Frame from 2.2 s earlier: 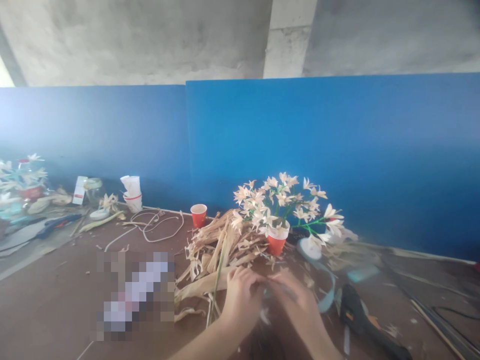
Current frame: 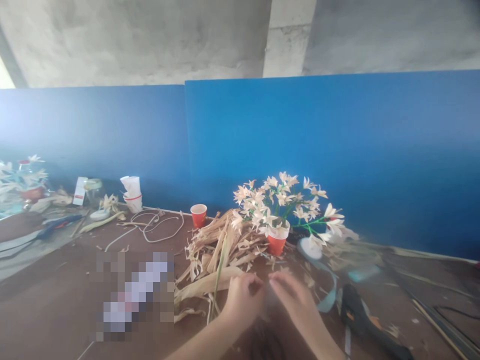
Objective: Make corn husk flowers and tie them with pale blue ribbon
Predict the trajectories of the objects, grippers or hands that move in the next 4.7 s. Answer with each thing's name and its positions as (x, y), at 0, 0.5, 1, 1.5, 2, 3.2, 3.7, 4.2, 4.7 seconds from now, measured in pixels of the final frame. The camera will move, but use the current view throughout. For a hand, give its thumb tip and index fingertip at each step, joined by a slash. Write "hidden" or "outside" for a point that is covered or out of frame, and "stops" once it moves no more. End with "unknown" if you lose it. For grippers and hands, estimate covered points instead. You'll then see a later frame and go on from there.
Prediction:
corn husk flower on a thin stem: hidden hidden (263, 317) (263, 318) (266, 316) hidden (243, 278) (250, 280) (258, 286)
dark-handled scissors: hidden hidden (272, 344) (272, 344) (272, 344) (271, 321) hidden hidden hidden
left hand: (261, 288)/(267, 295) (267, 296)/(273, 308) (260, 282)/(264, 290) (264, 280)/(263, 289) (274, 290)/(274, 303) unknown
right hand: (273, 281)/(270, 281) (272, 282)/(272, 290) (269, 285)/(268, 295) (271, 284)/(268, 287) (272, 283)/(271, 291) (283, 348)/(266, 321) (284, 327)/(274, 311) (268, 305)/(263, 294) (263, 304)/(255, 285)

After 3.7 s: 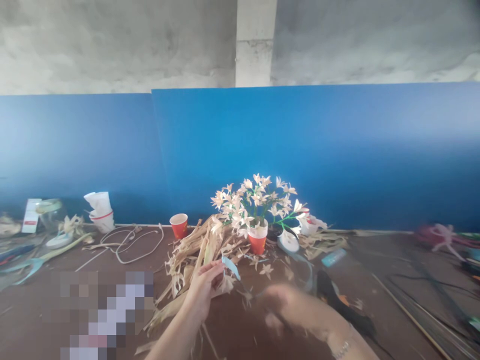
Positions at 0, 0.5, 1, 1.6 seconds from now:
corn husk flower on a thin stem: (227, 283) (234, 284) (242, 288) (243, 290)
left hand: (226, 264)/(224, 265) (227, 269)/(227, 269) (233, 274)/(230, 276) (233, 274)/(228, 276)
right hand: (267, 324)/(258, 310) (251, 306)/(248, 296) (246, 306)/(238, 288) (248, 304)/(237, 289)

